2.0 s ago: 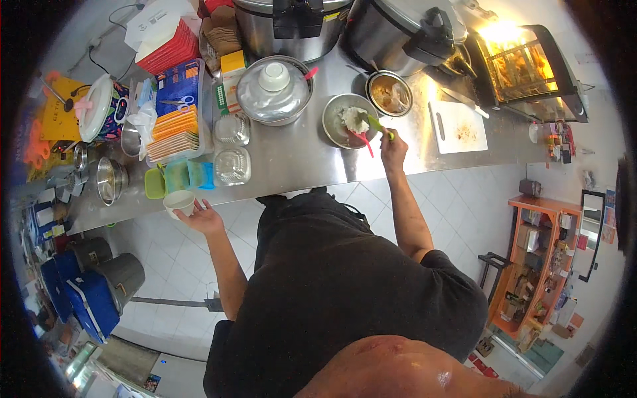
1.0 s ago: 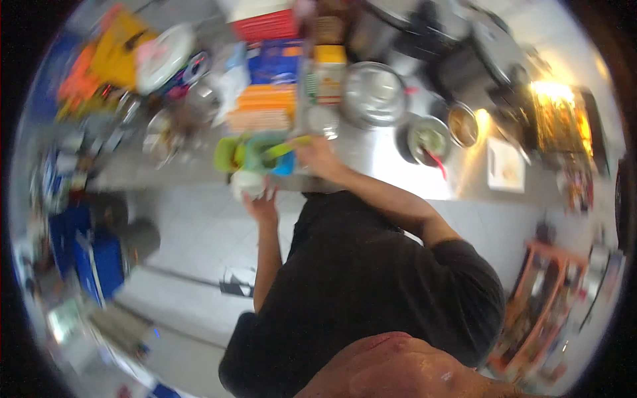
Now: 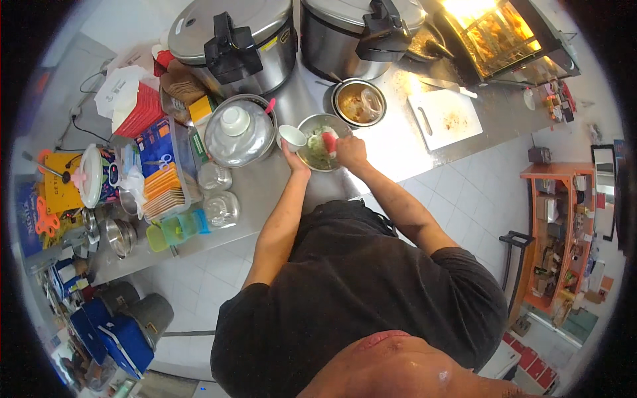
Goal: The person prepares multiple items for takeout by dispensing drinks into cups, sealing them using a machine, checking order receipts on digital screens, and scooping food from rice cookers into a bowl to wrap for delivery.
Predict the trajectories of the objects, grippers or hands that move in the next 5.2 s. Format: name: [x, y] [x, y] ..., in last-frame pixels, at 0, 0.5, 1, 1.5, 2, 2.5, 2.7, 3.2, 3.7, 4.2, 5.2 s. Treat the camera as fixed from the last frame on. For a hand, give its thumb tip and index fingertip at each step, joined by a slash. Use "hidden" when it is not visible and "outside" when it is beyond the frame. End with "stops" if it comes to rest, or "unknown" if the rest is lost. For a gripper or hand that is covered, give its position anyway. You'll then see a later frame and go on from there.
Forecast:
small white cup: [292, 137] [285, 144] [292, 151] [231, 128] stops
pink rice paddle: [329, 142] [321, 141] [336, 138] [338, 136] [324, 139] [325, 141] [313, 140] [328, 128] [314, 143] [314, 139] [324, 158]
steel mixing bowl: [324, 142] [324, 142] [324, 142] [324, 142] [321, 142] [315, 146] [318, 146] [311, 147] [313, 145] [316, 144] [317, 142]
portion of herbed rice: [320, 145] [317, 151] [319, 149] [319, 149] [318, 151] [311, 151] [312, 152] [309, 150] [310, 152] [308, 152] [310, 143]
left hand: [279, 139]/[291, 133] [276, 147]/[286, 139] [304, 157]/[270, 146] [248, 137]/[208, 136] [306, 161]/[302, 161] [305, 168]/[300, 167] [305, 165]/[300, 163] [302, 166]/[299, 165] [302, 165]/[299, 166] [306, 166]/[303, 164] [306, 160]/[304, 159]
right hand: [340, 148]/[343, 150] [334, 148]/[342, 149] [352, 147]/[357, 145] [352, 145]/[356, 144] [337, 149]/[338, 147] [340, 147]/[343, 148] [328, 147]/[330, 146] [341, 139]/[345, 138] [328, 148]/[334, 151] [327, 146]/[330, 145] [327, 159]/[332, 161]

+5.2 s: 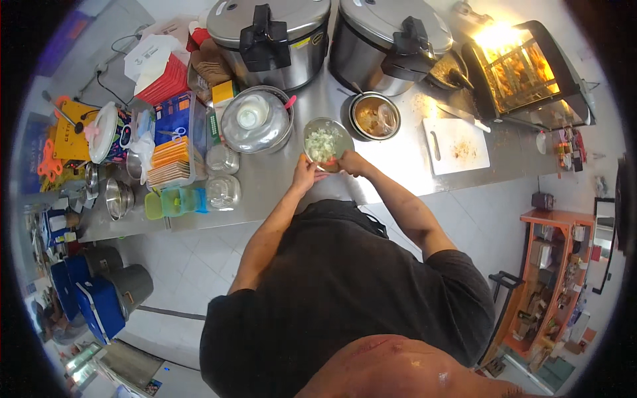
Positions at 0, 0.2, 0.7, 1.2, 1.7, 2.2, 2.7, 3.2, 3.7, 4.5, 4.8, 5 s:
pink rice paddle: [330, 163] [324, 154] [338, 132] [323, 140] [327, 142] [327, 135] [316, 136] [334, 163] [321, 138] [326, 150] stops
portion of herbed rice: [320, 145] [315, 146] [322, 150] [319, 150] [317, 149] [320, 151] [320, 154] [312, 156] stops
left hand: [314, 161]/[311, 160] [306, 168]/[304, 167] [312, 164]/[309, 162] [306, 161]/[303, 160] [310, 155]/[306, 156] [309, 162]/[306, 164] [302, 165]/[298, 166] [304, 168]/[300, 169] [303, 169]/[301, 167] [127, 249]/[109, 239] [139, 175]/[118, 167] [148, 157]/[134, 152]
right hand: [334, 165]/[338, 167] [339, 155]/[338, 162] [338, 144]/[344, 143] [340, 148]/[343, 148] [340, 146]/[347, 147] [339, 147]/[342, 147] [334, 139]/[336, 137] [346, 163]/[346, 167] [330, 153]/[336, 150] [241, 154]/[244, 153] [168, 140]/[172, 129] [161, 141]/[166, 136]

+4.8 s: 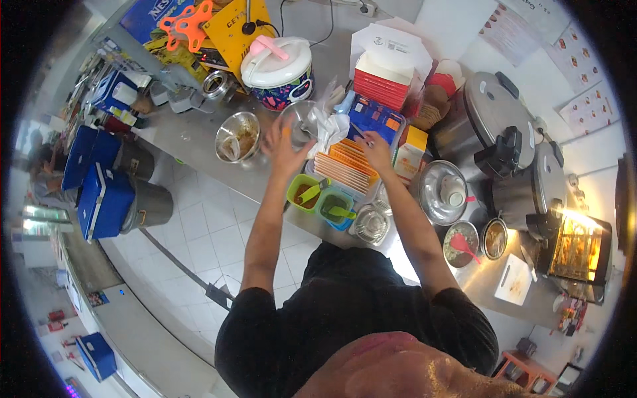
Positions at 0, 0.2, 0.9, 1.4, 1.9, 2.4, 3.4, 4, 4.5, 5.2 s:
white wrapping paper sheet: hidden [330, 128] [337, 106] [327, 120] [436, 129] [445, 171] [406, 272] [402, 246] stops
bundle of white wrapping papers: [329, 127] [316, 132] [323, 139] [314, 136] [328, 111] [316, 106] stops
left hand: [308, 148]/[290, 118] [321, 135]/[303, 114] [322, 112]/[317, 114] [319, 102]/[311, 109] [304, 96]/[294, 89] [416, 189]/[409, 165] [393, 266]/[393, 262] [402, 262]/[404, 244] [404, 267]/[401, 240] [453, 202]/[446, 176]
right hand: [359, 141]/[366, 133] [341, 130]/[346, 130] [344, 125]/[347, 128] [337, 134]/[343, 120] [444, 152]/[442, 142] [444, 241]/[448, 236] [438, 280]/[444, 268] [428, 252]/[432, 254] [416, 267]/[422, 256] [464, 246]/[468, 243]

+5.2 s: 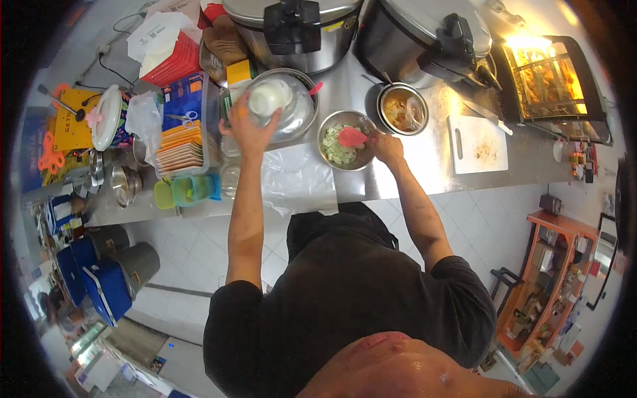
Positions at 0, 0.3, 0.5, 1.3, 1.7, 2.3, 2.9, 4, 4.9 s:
small white cup: [266, 100] [296, 158] [315, 142] [315, 146] [349, 124] [342, 127] [322, 136] [319, 124] [345, 120]
pink rice paddle: [352, 137] [360, 124] [358, 130] [362, 133] [355, 122] [357, 128] [354, 125] [346, 125] [357, 122]
portion of herbed rice: [338, 147] [344, 144] [345, 143] [347, 138] [354, 132] [346, 130] [323, 136] [320, 123] [346, 121]
left hand: [278, 112]/[248, 95] [279, 167]/[286, 151] [299, 152]/[305, 138] [297, 154]/[302, 141] [333, 127]/[345, 120] [326, 122]/[337, 115] [307, 145]/[313, 129] [304, 133]/[311, 115] [331, 113]/[339, 112]
right hand: [369, 141]/[376, 135] [373, 133]/[374, 125] [372, 139]/[374, 138] [371, 136]/[368, 135] [376, 134]/[372, 123] [377, 133]/[376, 131] [373, 135]/[373, 132] [359, 134]/[360, 132] [375, 143]/[370, 127]

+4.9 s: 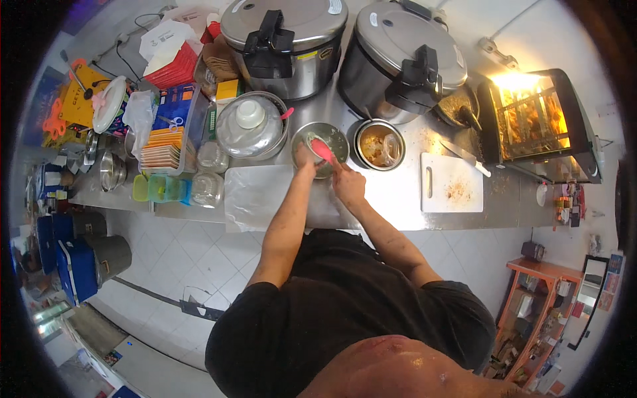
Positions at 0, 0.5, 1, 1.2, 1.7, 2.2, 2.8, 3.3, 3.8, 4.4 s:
small white cup: [316, 149] [315, 150] [323, 146] [305, 146] [292, 151] [297, 150] [301, 148] [318, 141] [252, 200] [266, 179]
pink rice paddle: [322, 150] [328, 152] [331, 146] [335, 148] [321, 139] [324, 156] [335, 138] [327, 140] [331, 148] [333, 148]
portion of herbed rice: [315, 149] [316, 149] [326, 146] [309, 144] [295, 150] [298, 148] [301, 146] [318, 142] hidden hidden
left hand: [302, 141]/[310, 140] [301, 142]/[313, 142] [306, 137]/[312, 138] [295, 138]/[306, 137] [272, 156]/[278, 145] [281, 153]/[289, 141] [281, 148]/[290, 138] [302, 134]/[319, 131] [252, 189]/[248, 187] [281, 185]/[267, 165]
right hand: [337, 172]/[333, 156] [340, 166]/[335, 172] [342, 158]/[338, 163] [343, 162]/[337, 169] [335, 155]/[337, 155] [337, 163]/[342, 164] [343, 152]/[343, 147] [345, 150]/[340, 155] [345, 151]/[347, 151] [344, 156]/[347, 155]

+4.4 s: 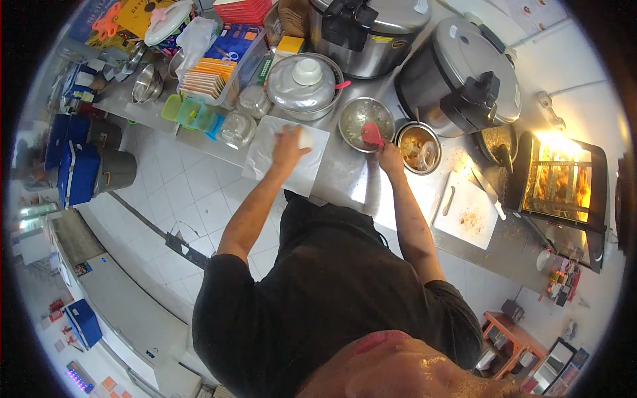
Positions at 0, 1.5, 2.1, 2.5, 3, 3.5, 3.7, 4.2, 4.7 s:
small white cup: [300, 139] [357, 125] stops
white wrapping paper sheet: [286, 155] [292, 151] [295, 153] [291, 165] [288, 165] [287, 167] [285, 170] [286, 156] [297, 129]
portion of herbed rice: hidden [273, 154] [273, 154] [273, 154] [278, 163] [275, 163] [274, 165] [274, 153] [283, 132]
left hand: [312, 150]/[306, 126] [263, 153]/[261, 154] [275, 137]/[281, 124] [266, 162]/[271, 157] [275, 166]/[273, 165] [272, 176]/[272, 167] [269, 180]/[271, 169] [275, 144]/[282, 144] [274, 123]/[300, 116]
right hand: [380, 145]/[383, 145] [330, 162]/[334, 167] [318, 139]/[318, 131] [317, 171]/[316, 166] [303, 165]/[309, 160] [301, 175]/[300, 165] [303, 177]/[300, 166] [291, 167]/[289, 158] [306, 136]/[313, 135]

